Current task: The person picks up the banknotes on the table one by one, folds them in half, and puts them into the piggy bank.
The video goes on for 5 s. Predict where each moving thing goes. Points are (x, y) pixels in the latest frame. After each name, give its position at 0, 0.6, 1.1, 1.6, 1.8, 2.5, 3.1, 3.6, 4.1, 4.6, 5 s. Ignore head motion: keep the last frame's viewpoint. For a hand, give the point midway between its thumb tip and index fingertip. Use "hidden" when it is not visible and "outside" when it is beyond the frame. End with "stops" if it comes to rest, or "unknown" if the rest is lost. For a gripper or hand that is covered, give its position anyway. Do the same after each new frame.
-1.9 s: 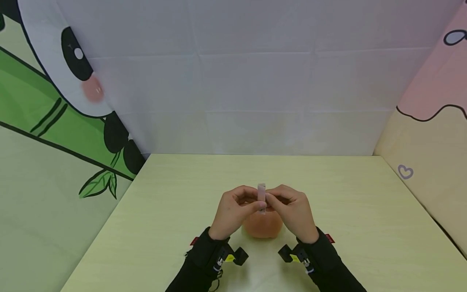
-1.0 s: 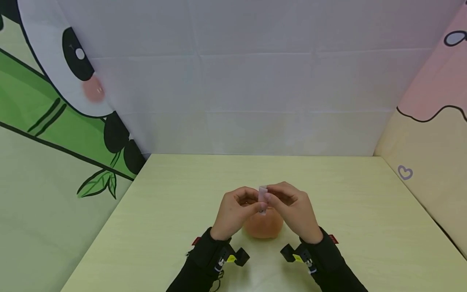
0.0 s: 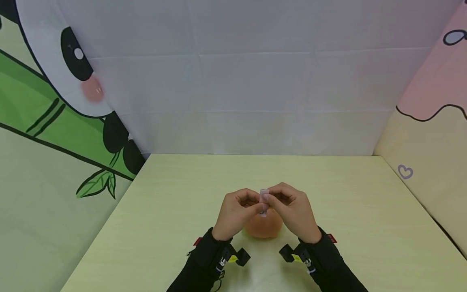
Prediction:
folded pale purple banknote: (264, 202) (267, 200) (268, 198) (266, 196) (266, 196) (266, 196) (269, 194) (271, 192) (271, 192) (270, 192) (267, 194)
right hand: (258, 196) (261, 193) (264, 191) (261, 191) (260, 192) (261, 193) (264, 191) (266, 189) (265, 189) (264, 190) (261, 193)

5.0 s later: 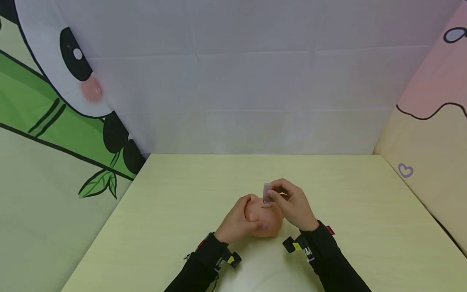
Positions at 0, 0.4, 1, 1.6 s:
folded pale purple banknote: (267, 194) (266, 197) (271, 186) (277, 183)
left hand: (254, 207) (254, 208) (259, 196) (263, 190)
right hand: (261, 192) (259, 193) (264, 183) (271, 182)

